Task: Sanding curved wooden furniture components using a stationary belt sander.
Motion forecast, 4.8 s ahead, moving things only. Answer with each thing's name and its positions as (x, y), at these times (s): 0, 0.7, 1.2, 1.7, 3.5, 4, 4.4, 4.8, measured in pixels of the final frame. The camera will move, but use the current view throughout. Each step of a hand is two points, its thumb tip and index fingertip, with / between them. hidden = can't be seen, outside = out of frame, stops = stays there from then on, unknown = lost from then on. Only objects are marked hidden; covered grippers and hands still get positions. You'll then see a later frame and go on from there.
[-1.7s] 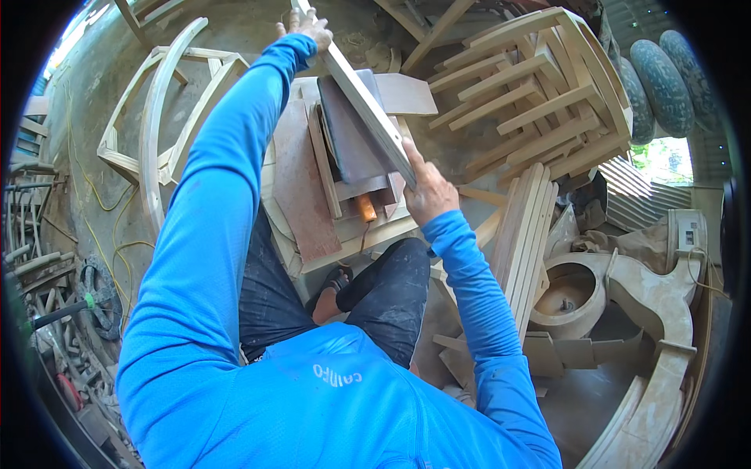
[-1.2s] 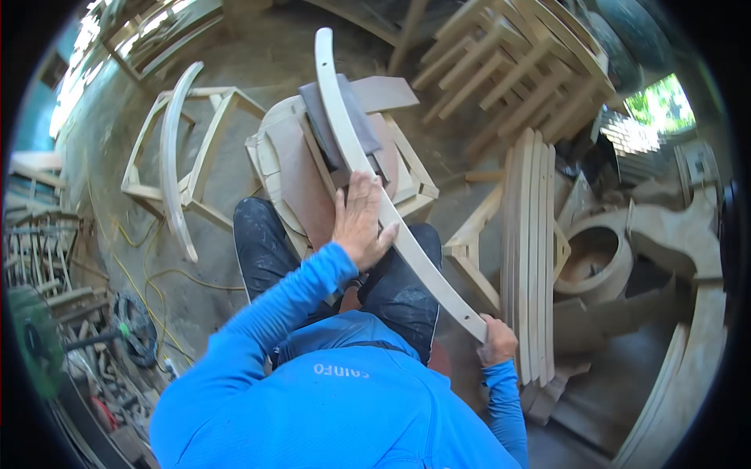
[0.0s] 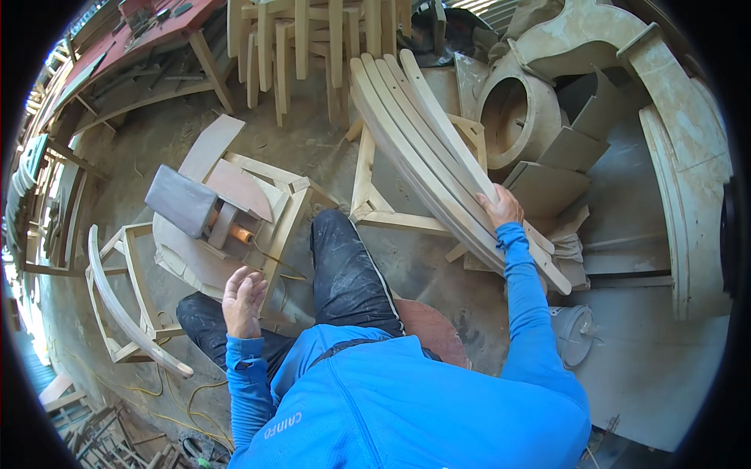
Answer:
curved wooden rail: (474, 171) (464, 155) (436, 152) (456, 155) stops
curved wooden rail: (117, 311) (117, 311) (127, 319) (118, 306) (120, 276) (147, 213) (202, 215) (229, 212)
curved wooden rail: hidden hidden (133, 319) (124, 306) stops
left hand: (245, 278)/(243, 268) (229, 307)/(227, 296) (191, 365)/(182, 376) (189, 359)/(166, 361) (161, 325)/(157, 312) (185, 253)/(185, 246) (147, 227)/(156, 212) (178, 213)/(180, 206)
right hand: (479, 196)/(492, 185) (474, 172)/(486, 163) (426, 187)/(426, 169) (395, 188)/(388, 169) (345, 232)/(342, 217) (297, 303)/(278, 262) (393, 294)/(390, 281) (395, 276)/(389, 288)

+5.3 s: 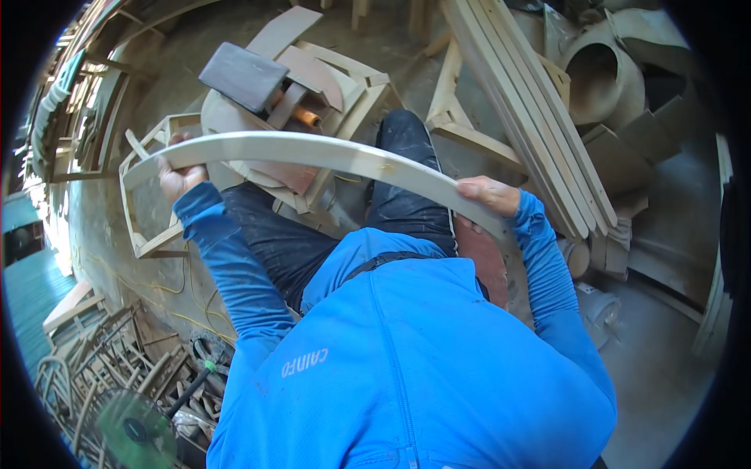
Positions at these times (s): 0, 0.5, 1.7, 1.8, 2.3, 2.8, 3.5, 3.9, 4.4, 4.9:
curved wooden rail: (323, 151) (331, 155) (293, 178) (304, 178) (366, 166) (338, 146) (330, 137) (298, 110) (359, 161) (281, 95)
left hand: (155, 160)/(168, 140) (164, 171)/(173, 150) (176, 164)/(203, 134) (188, 152)/(215, 126) (264, 87)/(227, 84) (234, 71)/(211, 63) (243, 72)/(217, 62) (196, 50)/(180, 45) (281, 100)/(248, 84) (194, 46)/(177, 42)
right hand: (460, 183)/(450, 206) (445, 181)/(440, 200) (469, 242)/(456, 222) (466, 246)/(456, 222) (471, 232)/(479, 199) (427, 200)/(420, 160) (441, 201)/(424, 160) (351, 140)/(328, 103) (475, 233)/(457, 199) (336, 127)/(309, 98)

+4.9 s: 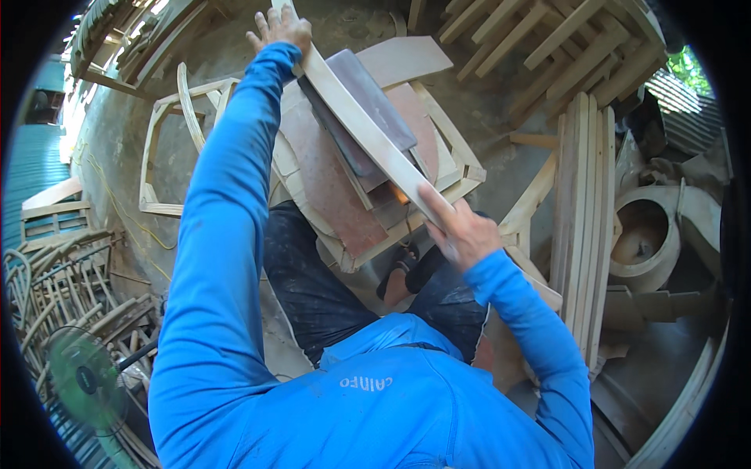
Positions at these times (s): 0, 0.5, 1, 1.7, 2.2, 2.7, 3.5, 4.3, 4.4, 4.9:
curved wooden rail: (385, 152) (400, 191) (398, 195) (362, 97) (407, 196) (366, 107) (409, 190) (504, 222) (506, 224) (478, 222)
left hand: (303, 21)/(283, 4) (349, 84)/(317, 52) (349, 85)/(318, 54) (333, 32)/(308, 11) (405, 156)/(377, 115) (338, 33)/(318, 10) (389, 138)/(357, 103) (474, 163)/(495, 153) (457, 154)/(486, 150) (456, 180)/(464, 156)
right hand: (431, 228)/(423, 189) (459, 286)/(459, 251) (497, 327)/(501, 299) (426, 205)/(429, 159) (475, 332)/(476, 308) (427, 220)/(420, 181) (471, 316)/(480, 284) (509, 397)/(493, 393) (513, 398)/(497, 394) (504, 396)/(487, 387)

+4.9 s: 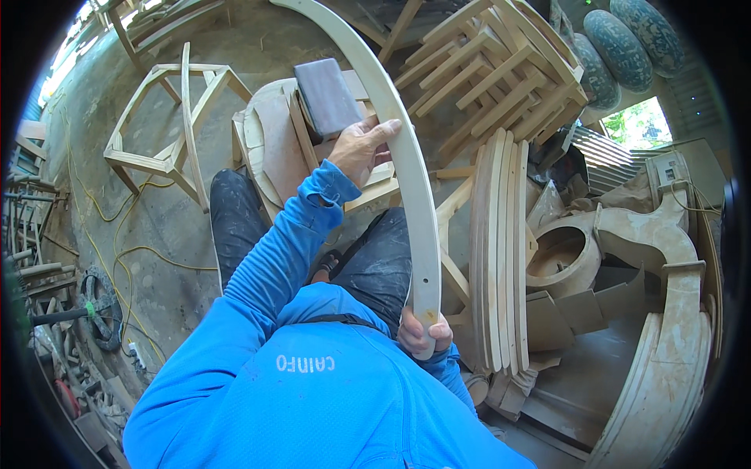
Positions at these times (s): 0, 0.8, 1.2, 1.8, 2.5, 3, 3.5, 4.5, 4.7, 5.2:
curved wooden rail: (405, 147) (331, 139) (335, 122) (329, 112) (324, 108) (332, 111) (333, 140) (328, 122) (321, 99) (334, 140)
left hand: (392, 121)/(398, 122) (337, 110)/(321, 83) (334, 97)/(326, 70) (325, 87)/(318, 60) (320, 83)/(313, 57) (328, 89)/(319, 62) (334, 129)/(325, 96) (333, 118)/(324, 88) (322, 81)/(314, 55) (341, 137)/(333, 102)
right hand: (441, 331)/(420, 329) (381, 241)/(379, 200) (375, 227)/(373, 187) (364, 208)/(366, 171) (362, 207)/(365, 172) (381, 210)/(380, 175) (391, 259)/(390, 226) (379, 242)/(380, 208) (358, 195)/(359, 159) (385, 264)/(385, 234)

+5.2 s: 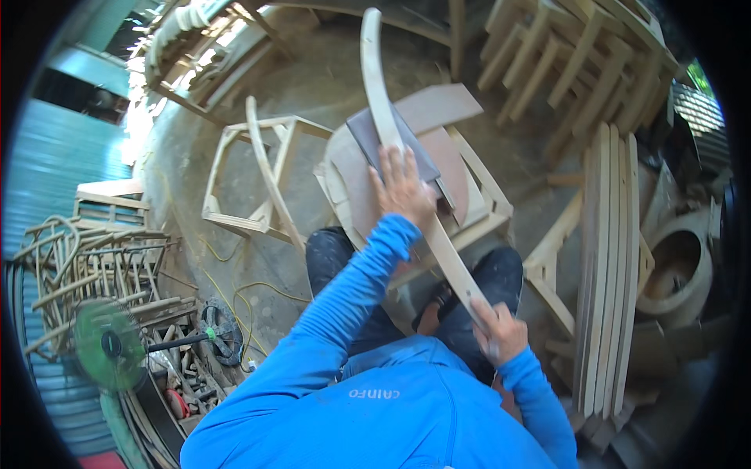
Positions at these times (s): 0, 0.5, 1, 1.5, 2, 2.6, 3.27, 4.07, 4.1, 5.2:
curved wooden rail: (411, 197) (369, 112) (403, 187) (402, 170) (366, 101) (347, 76) (427, 198) (365, 102) (362, 99) (392, 145)
left hand: (422, 185)/(403, 148) (367, 82)/(354, 60) (410, 161)/(391, 128) (403, 140)/(382, 110) (379, 78)/(356, 52) (356, 54)/(339, 43) (436, 176)/(407, 138) (377, 78)/(349, 58) (373, 74)/(345, 56) (398, 120)/(368, 94)
right hand: (477, 324)/(475, 298) (413, 202)/(409, 172) (469, 304)/(466, 276) (465, 284)/(459, 264) (411, 189)/(398, 167) (387, 144)/(371, 125) (485, 317)/(483, 291) (423, 192)/(407, 169) (418, 184)/(401, 161) (467, 246)/(453, 219)

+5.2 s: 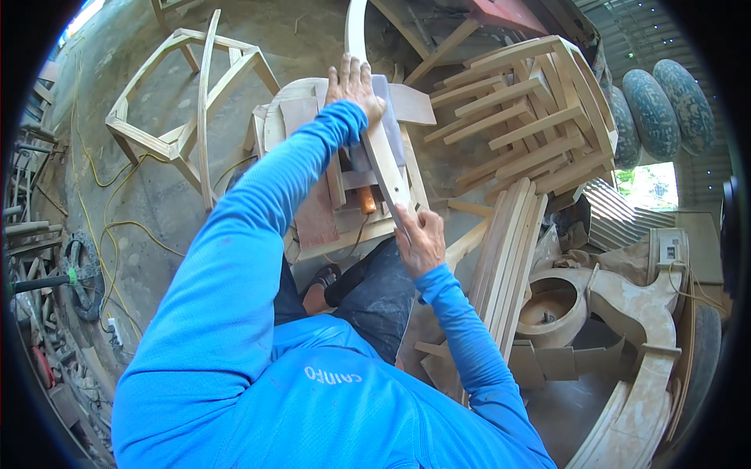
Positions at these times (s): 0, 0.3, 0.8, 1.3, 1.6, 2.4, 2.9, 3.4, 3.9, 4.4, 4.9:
curved wooden rail: (367, 117) (382, 200) (376, 131) (364, 101) (373, 190) (441, 151) (416, 169) (421, 171) (397, 154) (359, 134) (370, 161)
left hand: (377, 98)/(363, 62) (396, 199)/(383, 153) (385, 113)/(376, 77) (373, 82)/(362, 49) (389, 187)/(377, 144) (446, 246)/(436, 193) (401, 140)/(399, 124) (439, 249)/(430, 197) (389, 125)/(374, 88) (371, 121)/(375, 87) (377, 151)/(378, 115)
right hand: (401, 234)/(402, 207) (414, 325)/(417, 302) (406, 261)/(406, 225) (398, 218)/(399, 183) (410, 322)/(423, 292) (440, 360)/(409, 327) (440, 378)/(410, 355) (431, 365)/(411, 336) (402, 285)/(426, 250) (381, 245)/(390, 213) (387, 274)/(396, 241)

